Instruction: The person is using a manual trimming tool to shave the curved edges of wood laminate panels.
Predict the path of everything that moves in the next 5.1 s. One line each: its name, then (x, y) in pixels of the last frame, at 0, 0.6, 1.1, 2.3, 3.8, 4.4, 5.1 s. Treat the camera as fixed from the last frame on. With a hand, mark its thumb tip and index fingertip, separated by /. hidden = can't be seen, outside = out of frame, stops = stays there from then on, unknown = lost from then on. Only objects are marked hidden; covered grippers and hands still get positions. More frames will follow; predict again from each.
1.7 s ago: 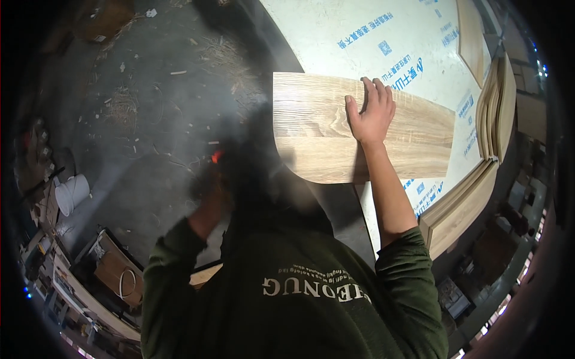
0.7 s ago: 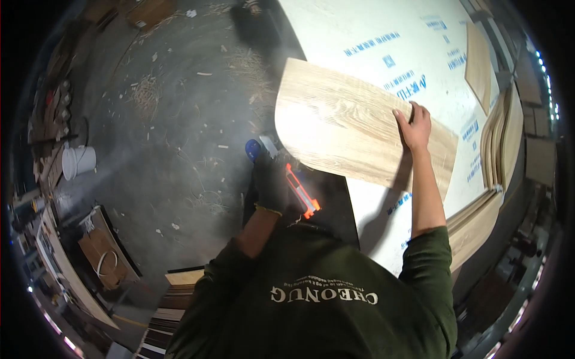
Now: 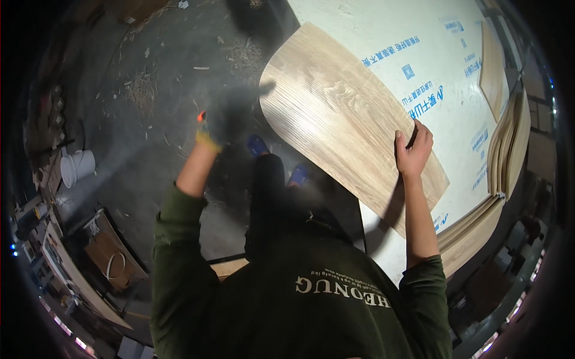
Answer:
wood laminate panel with a rounded corner: (358, 127) (356, 126) (360, 125) (372, 131) (360, 105) (355, 93) (357, 93)
orange and black utility knife: (203, 116) (220, 156) hidden (289, 156) (284, 219) (263, 179) hidden
left hand: (256, 101)/(268, 89) (263, 153)/(271, 141) (265, 79)/(266, 61) (296, 101)/(300, 81) (328, 211)/(338, 200) (313, 147)/(326, 131) (247, 223)/(255, 220)
right hand: (398, 133)/(416, 121) (398, 132)/(417, 121) (395, 129)/(414, 117) (411, 189)/(429, 179) (379, 175)/(404, 160) (380, 174)/(403, 159) (307, 130)/(312, 94)

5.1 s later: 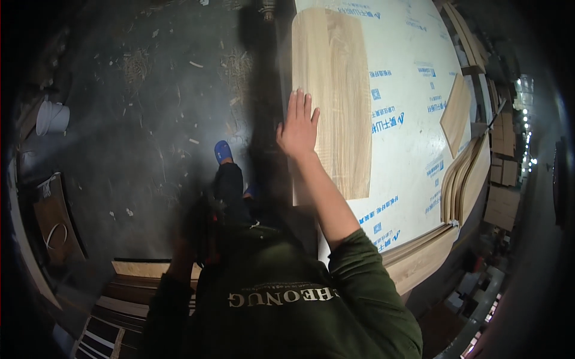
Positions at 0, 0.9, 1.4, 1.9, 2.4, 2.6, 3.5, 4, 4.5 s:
wood laminate panel with a rounded corner: (332, 101) (350, 106) (352, 103) (337, 123) (330, 122) (338, 134) (375, 139) (369, 133) (350, 124)
orange and black utility knife: hidden hidden hidden (214, 66) (252, 69) (258, 61) (305, 9) (295, 12) (275, 52)
left hand: (202, 207)/(210, 207) (203, 169)/(204, 158) (169, 145)/(171, 142) (231, 53)/(236, 56) (281, 45)/(286, 46) (295, 35)/(296, 37) (300, 24)/(307, 13) (287, 25)/(291, 26) (301, 35)/(309, 32)
right hand: (282, 124)/(296, 93) (287, 56)/(314, 41) (316, 36)/(345, 37) (301, 159)/(331, 163) (301, 215)/(321, 215) (318, 226)/(331, 228) (409, 228)/(415, 228) (406, 234)/(414, 237) (319, 225)/(324, 228)

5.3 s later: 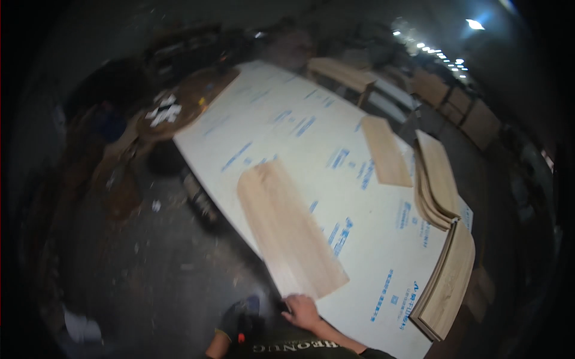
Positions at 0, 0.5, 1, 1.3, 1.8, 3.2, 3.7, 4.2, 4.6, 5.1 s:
wood laminate panel with a rounded corner: (287, 229) (290, 235) (284, 240) (284, 238) (286, 239) (355, 229) (360, 295) (299, 309) (312, 286) (330, 262)
orange and black utility knife: (243, 332) outside (267, 309) (236, 311) (236, 324) (266, 334) (249, 344) (228, 354) (247, 356) (266, 356)
left hand: (246, 311)/(252, 306) (265, 348)/(266, 343) (268, 318)/(261, 309) (269, 296)/(272, 283) (268, 311)/(273, 300) (259, 303)/(248, 291) (277, 313)/(246, 289) (232, 336)/(211, 329) (235, 329)/(212, 325) (241, 334)/(235, 328)
right hand: (286, 313)/(286, 301) (295, 303)/(283, 297) (300, 280)/(296, 263) (301, 277)/(298, 260) (302, 280)/(298, 263) (424, 226)/(430, 215) unknown

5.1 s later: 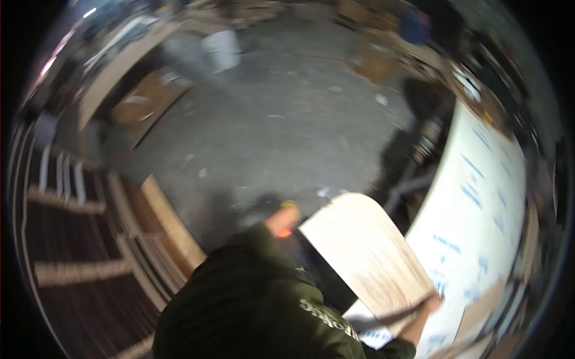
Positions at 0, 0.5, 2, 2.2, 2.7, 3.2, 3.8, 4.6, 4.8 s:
wood laminate panel with a rounded corner: (382, 269) (382, 288) (402, 249) stops
orange and black utility knife: (287, 232) (274, 235) (327, 218) (324, 217) (324, 213) (330, 210) (338, 205) (352, 191) (358, 187)
left hand: (312, 200)/(314, 194) (320, 235)/(323, 231) (319, 221)/(329, 208) (319, 219)/(329, 207) (320, 214)/(327, 202) (326, 212)/(331, 201) (335, 205)/(342, 195) (348, 193)/(353, 183) (356, 188)/(358, 178)
right hand: (433, 278)/(439, 277) (320, 283)/(307, 281) (365, 212)/(353, 201) (362, 211)/(350, 202) stops

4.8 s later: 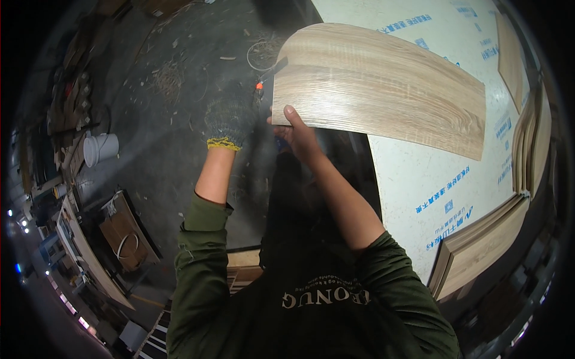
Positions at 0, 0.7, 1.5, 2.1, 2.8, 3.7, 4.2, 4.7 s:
wood laminate panel with a rounded corner: (385, 85) (391, 100) (391, 99) (407, 119) (401, 130) (401, 127) (393, 120) (383, 113)
orange and black utility knife: (260, 87) (269, 131) (271, 99) (295, 152) (299, 158) (310, 121) (318, 143) (309, 134)
left hand: (258, 92)/(250, 80) (269, 132)/(263, 118) (270, 103)/(263, 92) (293, 155)/(295, 136) (296, 164)/(292, 149) (307, 125)/(311, 106) (317, 148)/(320, 128) (307, 139)/(307, 118)
right hand: (287, 106)/(275, 105) (315, 159)/(310, 154) (315, 164)/(305, 158) (311, 175)/(303, 161) (324, 173)/(310, 164) (322, 173)/(309, 164) (335, 198)/(323, 191) (332, 205)/(324, 197)

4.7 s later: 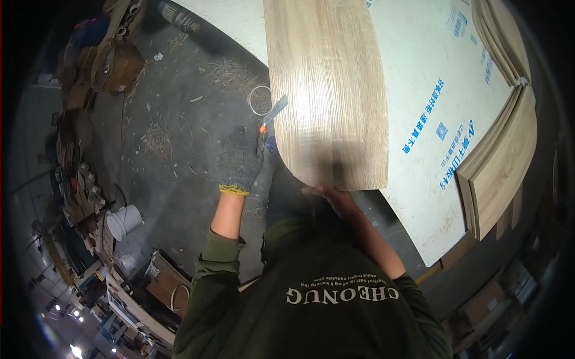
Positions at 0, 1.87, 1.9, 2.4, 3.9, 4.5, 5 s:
wood laminate panel with a rounded corner: (325, 76) (344, 74) (344, 73) (338, 73) (327, 83) (325, 82) (323, 80)
orange and black utility knife: (262, 130) (297, 122) (297, 122) (299, 131) (262, 105) (246, 82) (233, 69)
left hand: (262, 136)/(255, 118) (313, 126)/(306, 124) (313, 126)/(306, 124) (314, 135)/(308, 128) (262, 108)/(252, 98) (247, 85)/(238, 78) (233, 72)/(226, 66)
right hand: (320, 185)/(311, 181) (334, 175)/(334, 159) (333, 175)/(333, 159) (338, 182)/(338, 167) (306, 148)/(294, 110) (308, 150)/(295, 113) (310, 153)/(297, 113)

